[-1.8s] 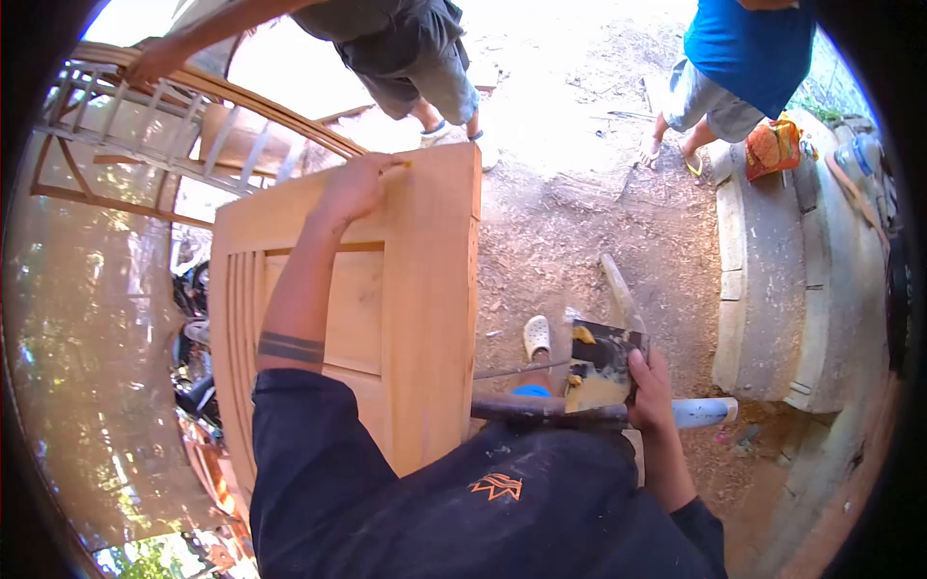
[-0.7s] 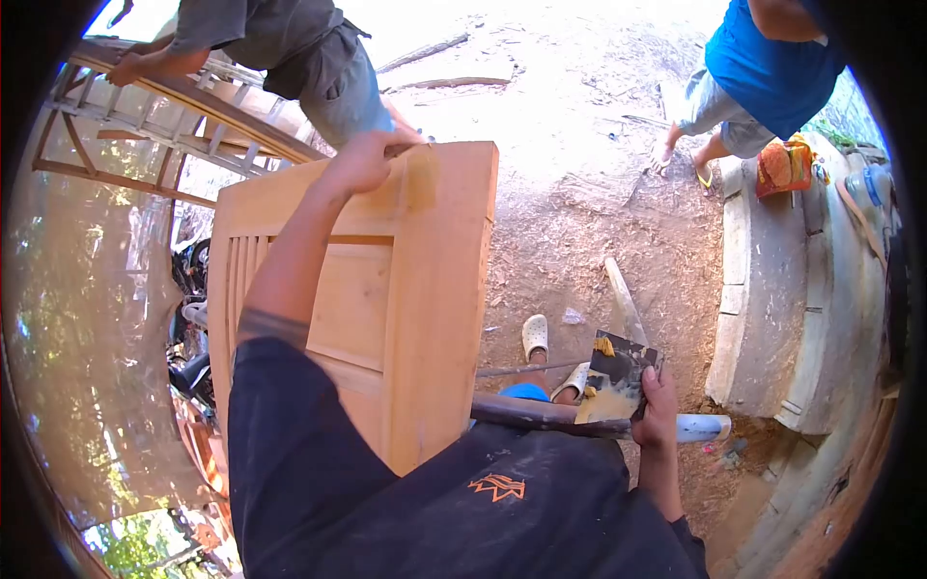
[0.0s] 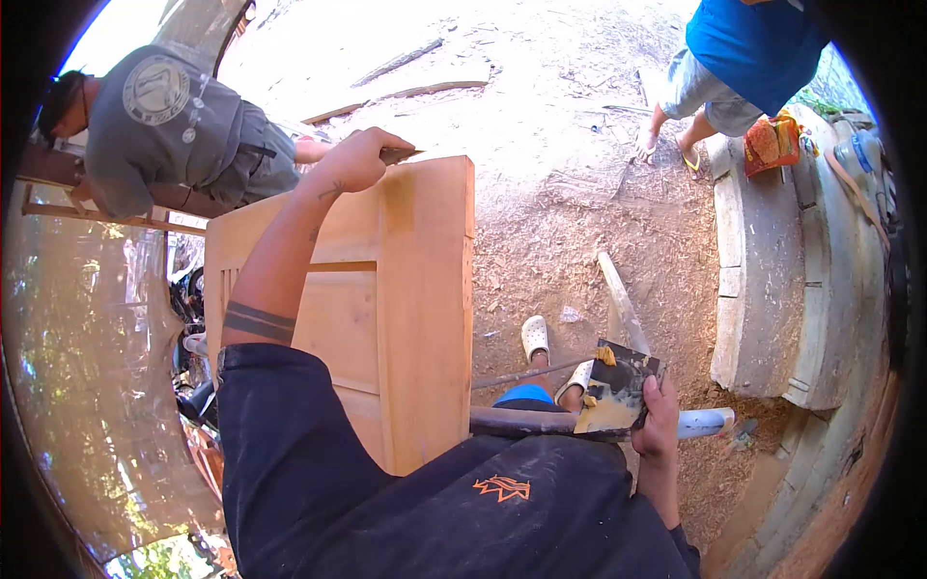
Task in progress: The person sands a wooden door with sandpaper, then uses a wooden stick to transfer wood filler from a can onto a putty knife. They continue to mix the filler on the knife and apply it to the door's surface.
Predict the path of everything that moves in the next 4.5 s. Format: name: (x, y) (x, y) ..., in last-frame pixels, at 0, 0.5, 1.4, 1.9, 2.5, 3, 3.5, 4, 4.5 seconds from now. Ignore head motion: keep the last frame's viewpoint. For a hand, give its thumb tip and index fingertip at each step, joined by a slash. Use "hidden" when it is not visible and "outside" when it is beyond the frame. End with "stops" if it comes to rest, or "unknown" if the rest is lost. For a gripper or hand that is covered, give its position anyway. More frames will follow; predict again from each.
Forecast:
small metal scraper blade: (400, 155) (382, 170) (460, 189) (512, 245) (450, 148) (434, 176) (437, 326) (442, 309) (495, 271)
wide dark putty blade smeared with filler: (617, 389) (622, 385) (633, 387) (631, 388) (644, 394) (643, 394) (639, 388) (642, 400) (646, 407)
left hand: (380, 159)/(411, 148) (361, 182)/(394, 163) (444, 200)/(463, 184) (480, 249)/(526, 235) (428, 157)/(444, 147) (414, 188)/(449, 172) (406, 340)/(449, 322) (413, 306)/(454, 301) (486, 284)/(524, 275)
right hand: (652, 374)/(637, 360) (658, 376)/(644, 358) (667, 376)/(651, 361) (665, 376)/(649, 363) (677, 386)/(662, 370) (678, 380)/(662, 365) (673, 378)/(658, 361) (678, 394)/(665, 375) (682, 400)/(671, 380)

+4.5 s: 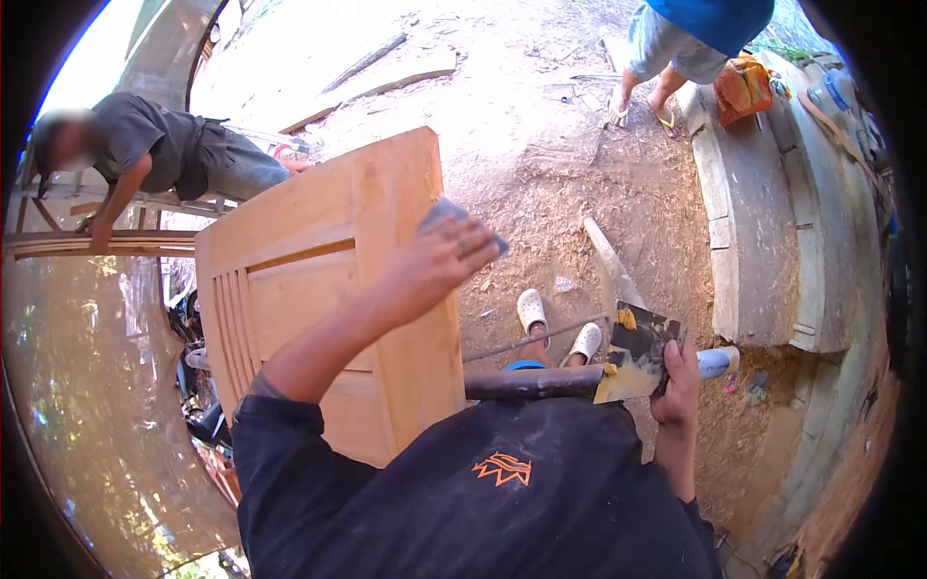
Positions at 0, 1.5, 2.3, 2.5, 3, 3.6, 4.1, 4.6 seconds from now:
small metal scraper blade: (461, 232) (368, 176) (338, 307) (325, 230) (371, 248) (369, 262) (370, 370) (378, 276)
wide dark putty blade smeared with filler: (637, 353) (600, 348) (590, 387) (592, 386) (583, 378) (578, 377) (585, 393) (598, 398)
left hand: (453, 245)/(490, 232) (345, 188)/(376, 165) (328, 319)/(348, 284) (315, 237)/(337, 209) (365, 270)/(386, 237) (353, 278)/(374, 255) (356, 385)/(380, 361) (349, 286)/(379, 267)
right hand: (674, 341)/(660, 322) (630, 329)/(612, 314) (619, 370)/(603, 354) (621, 369)/(606, 353) (612, 359)/(595, 343) (604, 353)/(587, 340) (611, 372)/(593, 361) (626, 380)/(613, 372)

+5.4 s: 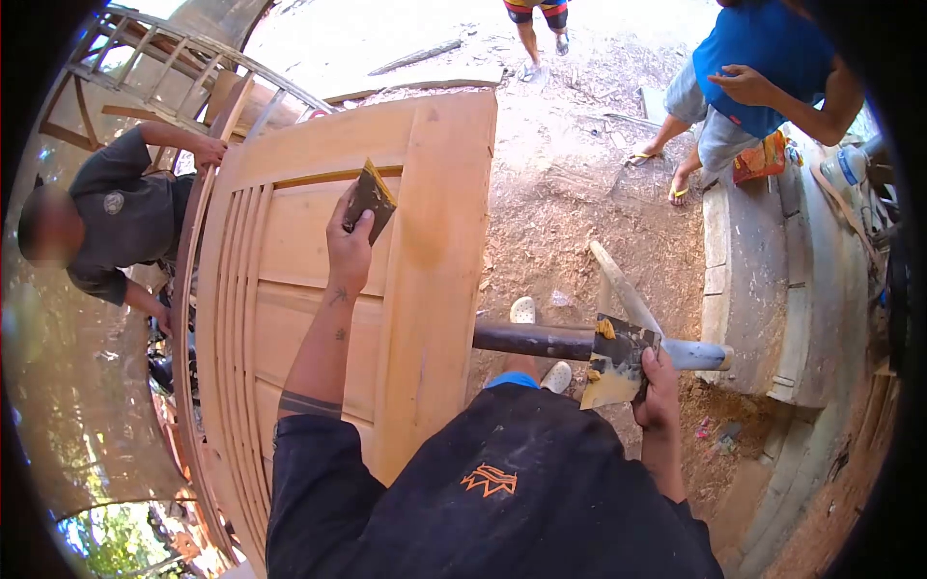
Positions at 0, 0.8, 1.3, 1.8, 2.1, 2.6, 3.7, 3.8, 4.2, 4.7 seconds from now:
small metal scraper blade: (369, 203) (391, 193) (397, 198) (394, 241) (366, 195) (409, 242) (390, 202) (403, 203) (389, 394) (430, 234)
wide dark putty blade smeared with filler: (620, 362) (617, 360) (605, 358) (590, 349) (606, 347) (597, 353) (597, 349) (600, 349) (590, 356) (605, 365)
left hand: (369, 213)/(363, 183) (400, 200)/(409, 181) (409, 193)/(404, 187) (409, 234)/(411, 239) (352, 208)/(377, 194) (384, 252)/(411, 237) (375, 200)/(400, 189) (383, 210)/(408, 202) (379, 409)/(404, 399) (408, 242)/(433, 229)
right hand: (650, 345)/(634, 331) (647, 343)/(630, 328) (637, 342)/(621, 330) (621, 329)/(602, 319) (634, 331)/(617, 321) (625, 335)/(609, 325) (624, 333)/(609, 321) (627, 332)/(613, 318) (617, 340)/(600, 329) (631, 349)/(615, 338)

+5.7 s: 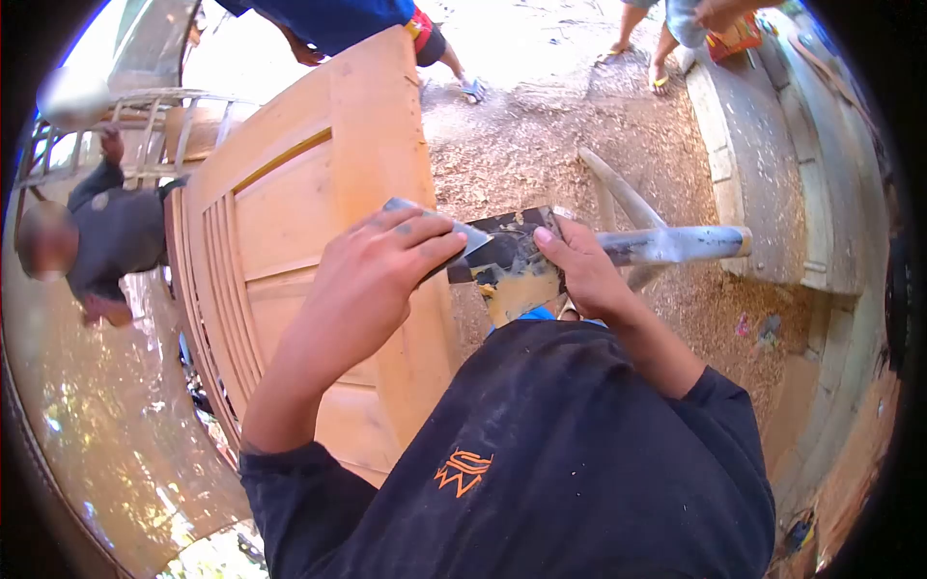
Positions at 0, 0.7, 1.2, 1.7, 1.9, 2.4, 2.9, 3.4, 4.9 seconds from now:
small metal scraper blade: (439, 237) (358, 168) (378, 232) (392, 161) (404, 256) (366, 187) (413, 336) (375, 160) (451, 143)
wide dark putty blade smeared with filler: (510, 263) (456, 186) (574, 251) (609, 296) (604, 303) (641, 324) (604, 322) (622, 365) (619, 341)
left hand: (405, 263)/(459, 236) (339, 176)/(362, 164) (370, 245)/(397, 224) (361, 174)/(391, 158) (398, 286)/(421, 250) (346, 205)/(374, 174) (400, 349)/(429, 327) (349, 164)/(382, 152) (447, 139)/(449, 129)
right hand: (538, 229)/(516, 232) (469, 153)/(466, 167) (603, 223)/(586, 213) (637, 267)/(616, 257) (631, 277)/(610, 268) (673, 305)/(656, 293) (635, 295)/(616, 285) (651, 348)/(633, 336) (646, 325)/(628, 318)

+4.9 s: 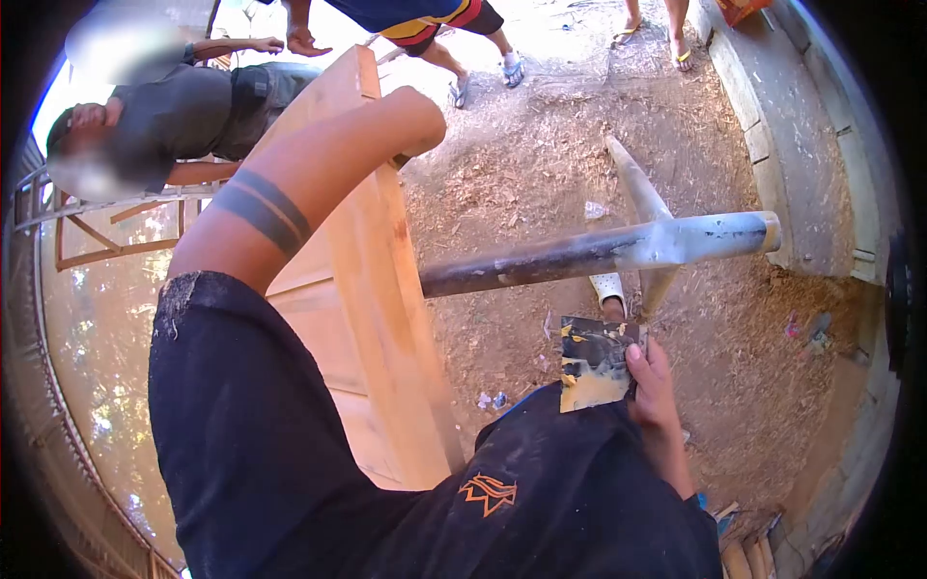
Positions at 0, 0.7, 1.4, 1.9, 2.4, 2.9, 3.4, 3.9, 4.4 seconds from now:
small metal scraper blade: (401, 156) (328, 184) (381, 417) (382, 347) (370, 333) (362, 320) (418, 454) (370, 377) (393, 374)
wide dark putty blade smeared with filler: (600, 363) (585, 340) (567, 440) (550, 425) (559, 452) (586, 454) (562, 466) (581, 455) (567, 467)
left hand: (395, 154)/(400, 142) (311, 204)/(337, 179) (368, 424)/(390, 412) (368, 358)/(384, 342) (389, 359)/(400, 337) (345, 337)/(374, 307) (413, 471)/(438, 455) (358, 388)/(378, 364) (376, 384)/(398, 369)
right hand: (633, 344)/(614, 335) (614, 311)/(595, 297) (591, 429)/(578, 411) (571, 407)/(558, 393) (583, 440)/(571, 424) (614, 443)/(601, 424) (587, 456)/(572, 443) (606, 442)/(590, 428) (589, 460)/(578, 445)

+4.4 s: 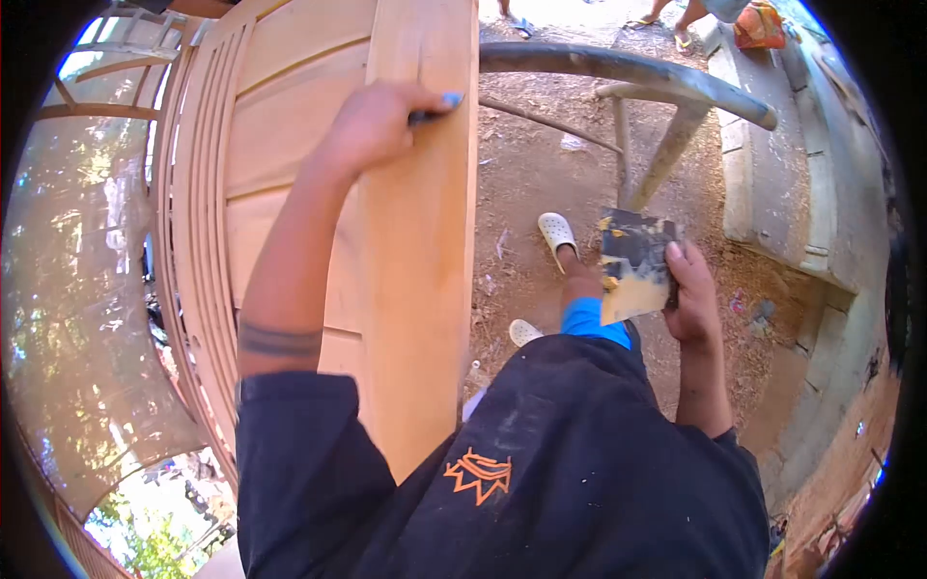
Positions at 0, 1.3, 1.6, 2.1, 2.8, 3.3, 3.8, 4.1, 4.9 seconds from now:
small metal scraper blade: (435, 109) (442, 193) (398, 334) (420, 7) outside outside (394, 102) (412, 7) (368, 158)
wide dark putty blade smeared with filler: (636, 265) (642, 302) (632, 307) (656, 267) (651, 258) (657, 242) (626, 234) (622, 219) (610, 264)
left hand: (403, 121)/(444, 104) (404, 198)/(451, 193) (362, 339)/(403, 329) (393, 14)/(425, 5) outside outside (374, 112)/(414, 92) (378, 20)/(415, 10) (346, 183)/(383, 150)
right hand: (671, 241)/(650, 232) (677, 287)/(656, 272) (664, 293)/(645, 279) (687, 256)/(670, 241) (682, 244)/(663, 231) (689, 231)/(671, 219) (656, 213)/(634, 206) (653, 193)/(631, 186) (642, 237)/(620, 229)

